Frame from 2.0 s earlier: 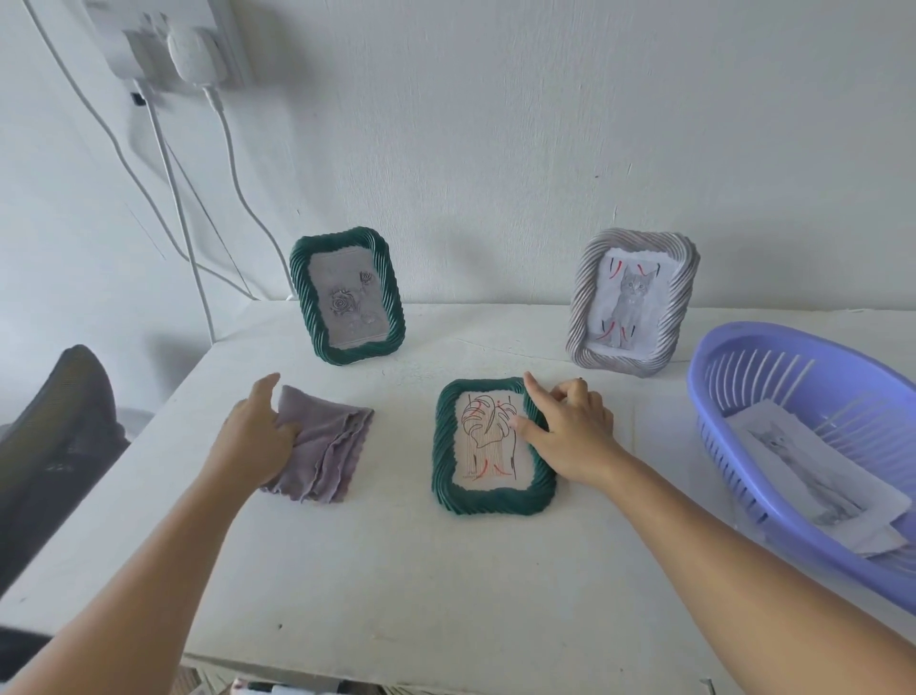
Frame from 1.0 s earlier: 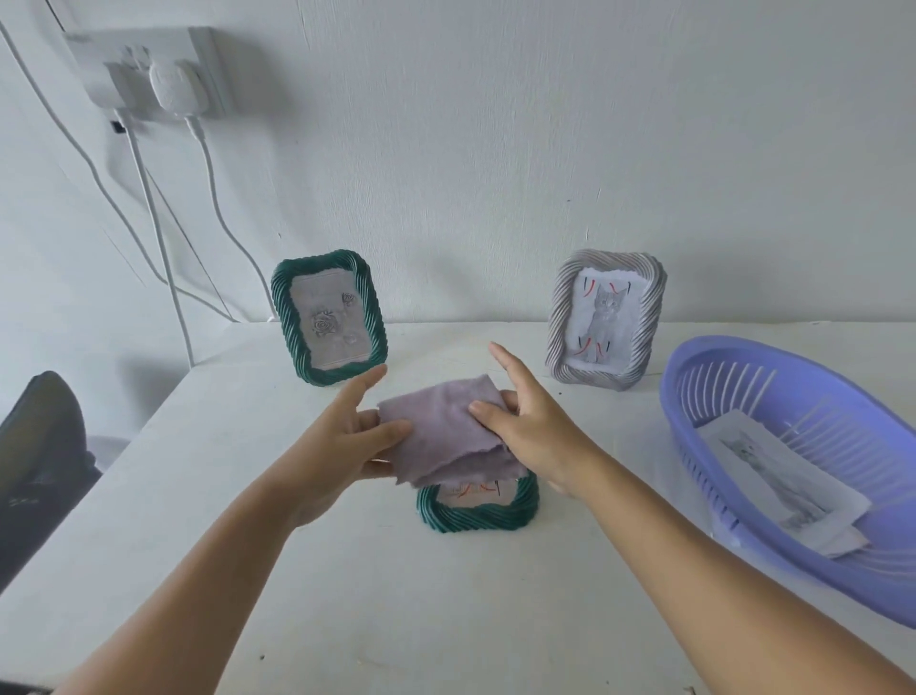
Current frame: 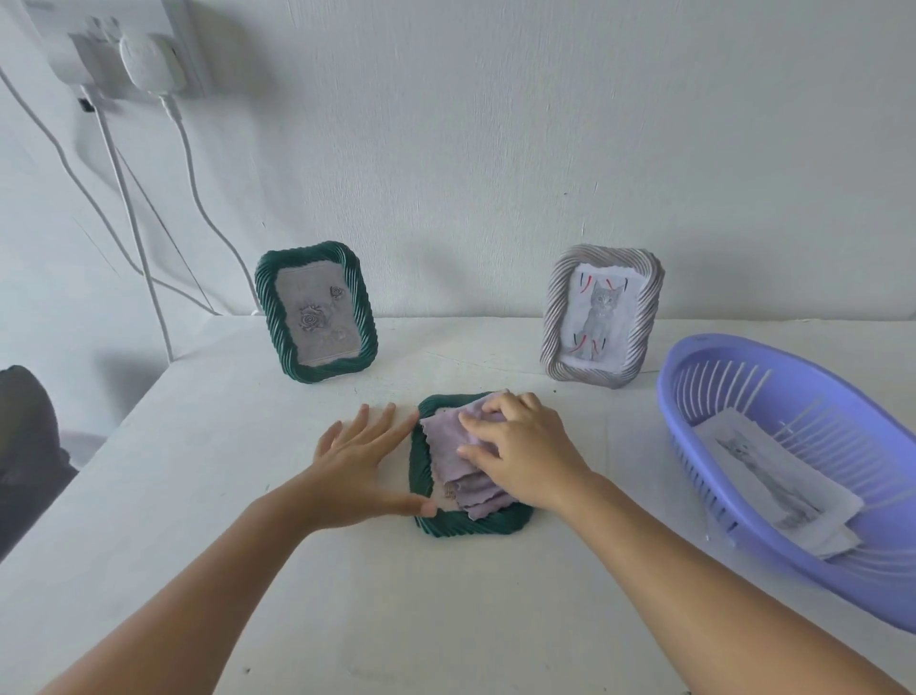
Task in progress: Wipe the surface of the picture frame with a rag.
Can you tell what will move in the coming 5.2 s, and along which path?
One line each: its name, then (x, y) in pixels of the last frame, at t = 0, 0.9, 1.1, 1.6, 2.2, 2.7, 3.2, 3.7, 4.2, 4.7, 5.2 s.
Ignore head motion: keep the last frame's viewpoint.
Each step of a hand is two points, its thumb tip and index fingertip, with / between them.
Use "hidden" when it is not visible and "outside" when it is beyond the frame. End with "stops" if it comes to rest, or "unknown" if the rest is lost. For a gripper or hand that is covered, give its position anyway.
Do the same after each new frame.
purple rag: (465, 453) (471, 439) (472, 449) (483, 446) (460, 431) (461, 442) (483, 450) (487, 453) (483, 456) (461, 469) (470, 492)
left hand: (436, 505)/(418, 407) (431, 516)/(420, 415) (431, 516)/(420, 415) (432, 516)/(420, 416) (433, 517)/(418, 414) (434, 517)/(419, 415) (433, 516)/(420, 414) (434, 518)/(421, 416) (432, 523)/(421, 417) stops
right hand: (461, 443)/(460, 415) (469, 421)/(461, 412) (481, 443)/(465, 431) (486, 429)/(467, 418) (459, 421)/(441, 420) (466, 431)/(455, 437) (491, 444)/(482, 442) (492, 447)/(475, 432) (480, 446)/(467, 445) (457, 467)/(442, 464) (468, 485)/(450, 476)

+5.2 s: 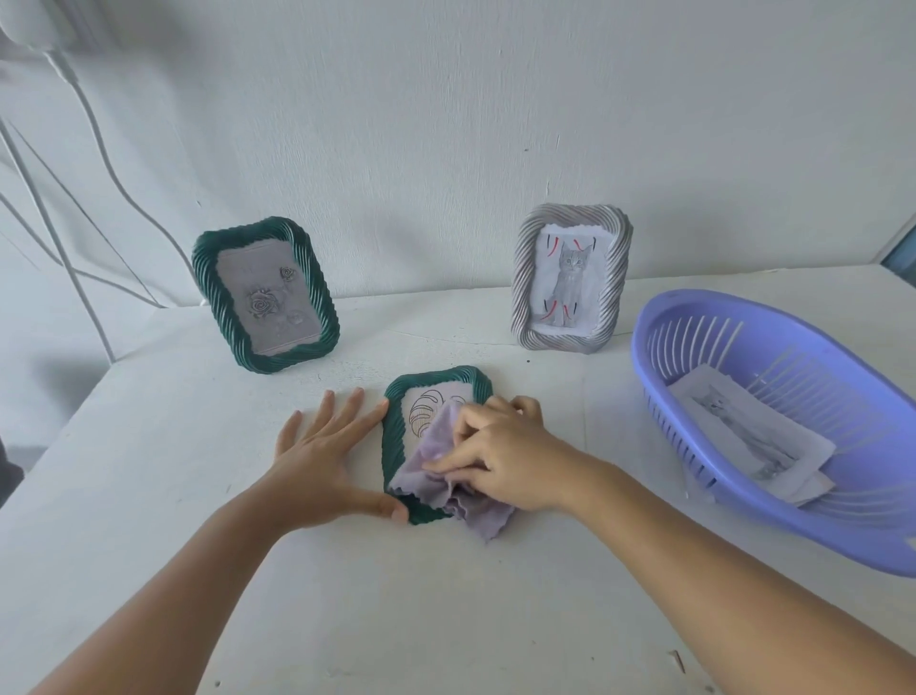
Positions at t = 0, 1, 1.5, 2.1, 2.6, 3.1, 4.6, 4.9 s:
purple rag: (445, 473) (448, 448) (457, 450) (483, 476) (476, 452) (426, 445) (472, 427) (476, 429)
left hand: (405, 513)/(388, 396) (405, 510)/(386, 397) (406, 511)/(387, 397) (403, 511)/(388, 399) (403, 512)/(387, 398) (405, 512)/(388, 397) (451, 378)/(439, 330) (462, 388)/(458, 341)
right hand: (442, 466)/(424, 458) (436, 440)/(426, 433) (449, 438)/(442, 437) (474, 454)/(460, 449) (469, 426)/(460, 430) (424, 420)/(419, 430) (499, 408)/(492, 380) (501, 398)/(495, 366)

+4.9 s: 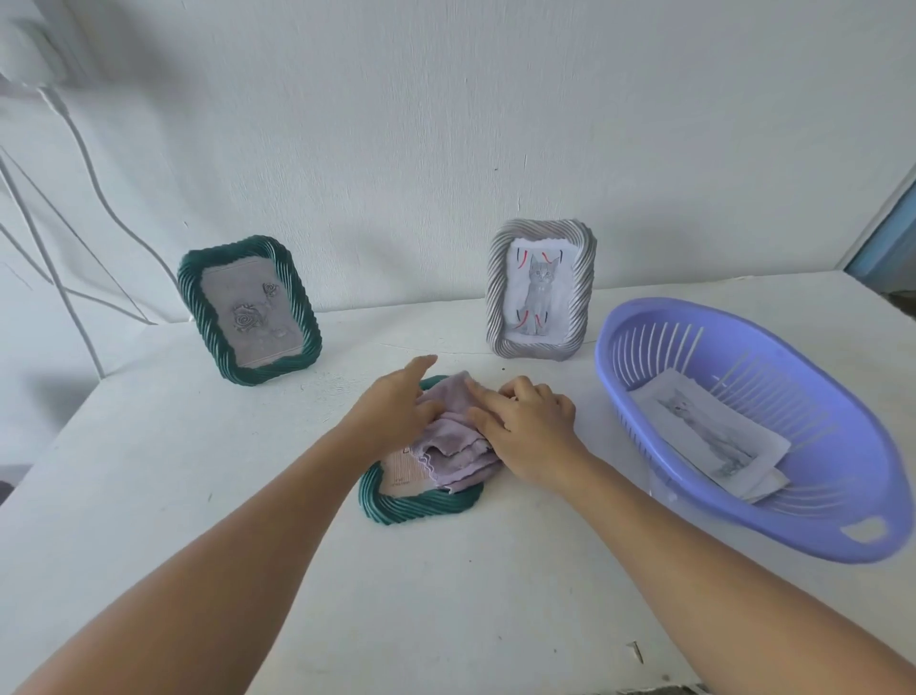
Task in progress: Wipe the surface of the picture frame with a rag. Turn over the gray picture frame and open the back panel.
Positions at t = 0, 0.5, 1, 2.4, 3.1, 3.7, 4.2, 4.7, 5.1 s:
purple rag: (452, 436) (284, 460) (285, 471) (249, 448) stops
green picture frame with leaf drawing: (419, 451) (419, 451) (419, 451) (402, 364) (388, 331) (381, 276) (377, 290) stops
left hand: (437, 396)/(434, 351) (244, 436)/(220, 379) (302, 427)/(270, 367) (368, 383)/(334, 302) (359, 351)/(332, 273) (355, 294)/(321, 217) (350, 305)/(314, 237) (352, 308)/(304, 239) (454, 278)/(434, 212)
right hand: (473, 404)/(469, 374) (454, 398)/(466, 356) (449, 410)/(461, 361) (433, 377)/(458, 290) (416, 353)/(441, 260) (409, 302)/(426, 222) (407, 317)/(419, 238) (405, 315)/(437, 241) (502, 269)/(539, 192)

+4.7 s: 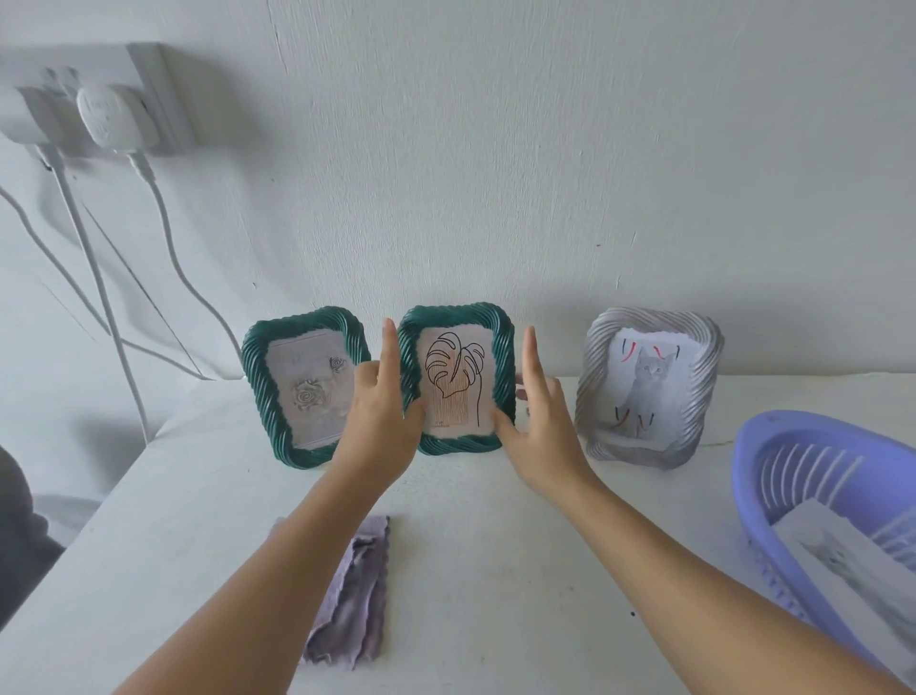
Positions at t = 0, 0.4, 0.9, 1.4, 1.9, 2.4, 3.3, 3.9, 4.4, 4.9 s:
gray picture frame: (648, 385) (648, 385) (646, 389) (609, 385) (558, 484) (566, 491) (514, 561) (514, 586) stops
brown cardboard back panel: hidden hidden hidden hidden hidden hidden (516, 567) (515, 593) stops
white paper with cat drawing: (647, 385) (647, 385) (650, 390) (614, 387) (562, 484) (570, 502) hidden hidden hidden hidden
left hand: (427, 394)/(383, 318) (560, 382)/(544, 306) (592, 380)/(603, 300) (556, 380)/(556, 283) (504, 482)/(493, 379) (553, 470)/(488, 382) (431, 493)/(422, 447) (458, 520)/(447, 484) (466, 508)/(460, 513) (444, 511)/(459, 507)
right hand: (487, 407)/(534, 329) (617, 371)/(676, 291) (695, 398)/(727, 307) (666, 385)/(714, 295) (607, 482)/(639, 394) (593, 505)/(658, 418) (534, 529)/(550, 454) (539, 554)/(564, 505) (554, 497)/(577, 521) (559, 500)/(576, 514)

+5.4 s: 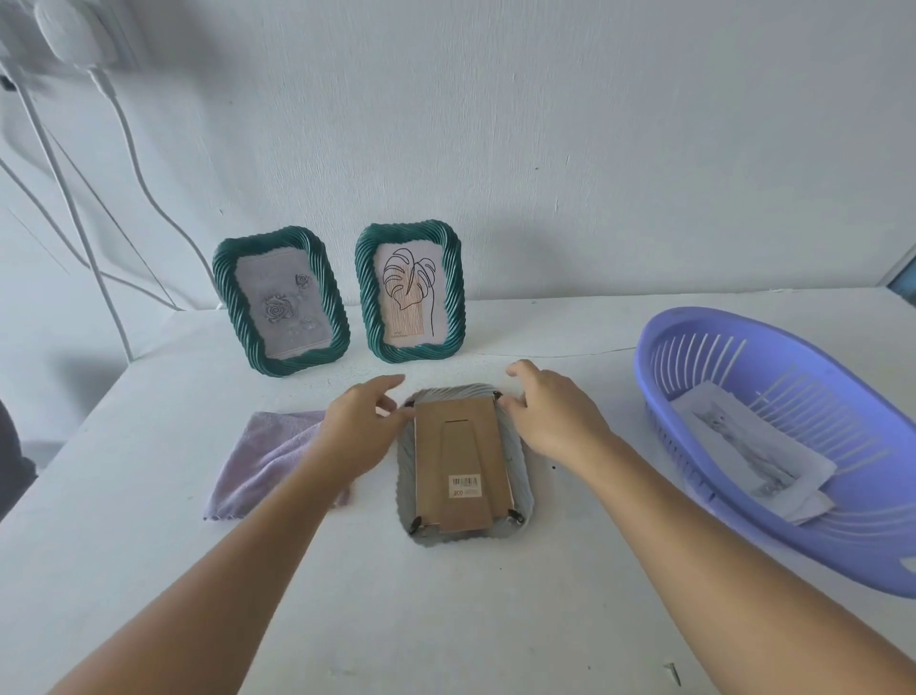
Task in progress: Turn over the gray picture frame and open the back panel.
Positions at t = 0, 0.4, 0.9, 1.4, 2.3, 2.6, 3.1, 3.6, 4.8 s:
gray picture frame: (464, 463) (462, 448) (463, 442) (463, 446) (464, 444) (465, 443) (490, 442) (481, 442) (482, 454)
brown cardboard back panel: (461, 463) (461, 447) (460, 443) (460, 445) (461, 442) (460, 440) (485, 441) (477, 441) (485, 425)
left hand: (409, 408)/(403, 378) (411, 451)/(401, 402) (433, 532)/(427, 489) (434, 528)/(426, 511) (406, 427)/(399, 394) (405, 427)/(407, 425) (432, 427)/(432, 392) (432, 427)/(434, 392) (425, 398)/(402, 357)
right hand: (506, 396)/(511, 372) (512, 417)/(508, 375) (498, 521)/(505, 480) (501, 520)/(503, 483) (505, 417)/(506, 379) (508, 416)/(504, 385) (520, 404)/(517, 383) (459, 435)/(485, 413) (469, 415)/(506, 378)

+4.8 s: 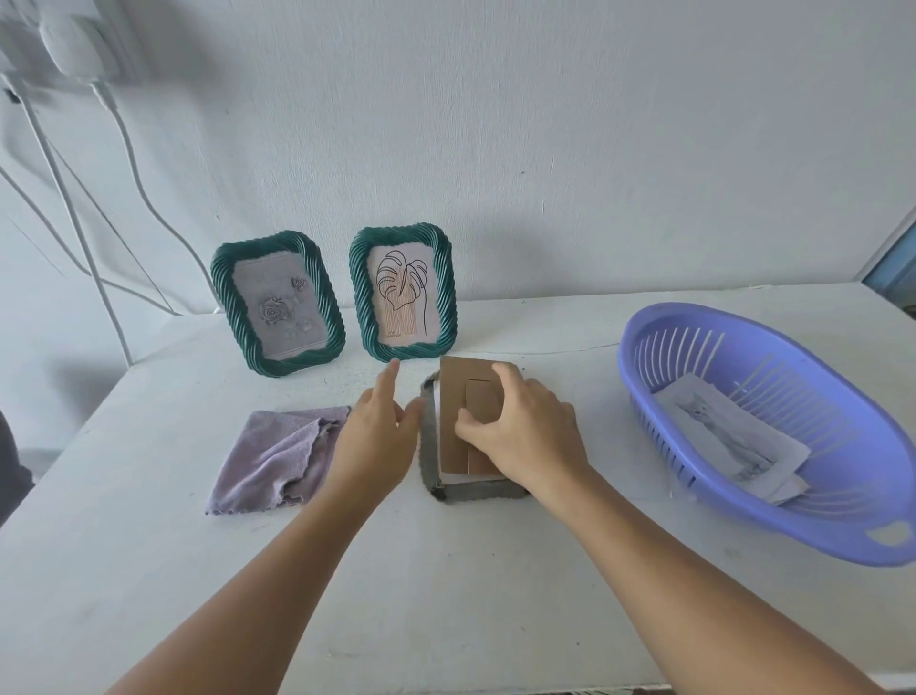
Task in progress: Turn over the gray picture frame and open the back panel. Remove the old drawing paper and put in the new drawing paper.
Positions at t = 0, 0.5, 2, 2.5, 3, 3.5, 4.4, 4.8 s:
brown cardboard back panel: (477, 417) (449, 390) (358, 441) stops
white paper with cat drawing: hidden (468, 441) (468, 441) (468, 441) (483, 434) (490, 405) (586, 417) (632, 436)
left hand: (419, 393)/(396, 355) (416, 379)/(405, 336) (321, 445)/(321, 447) (418, 409)/(409, 379) (425, 420)/(431, 399) (444, 377)/(409, 340) (552, 403)/(528, 337) (598, 413)/(570, 347)
right hand: (461, 408)/(496, 373) (482, 371)/(504, 329) (381, 442)/(390, 403) (485, 406)/(498, 379) (492, 415)/(499, 372) (503, 375)/(497, 342) (634, 391)/(656, 335) (636, 375)/(673, 311)

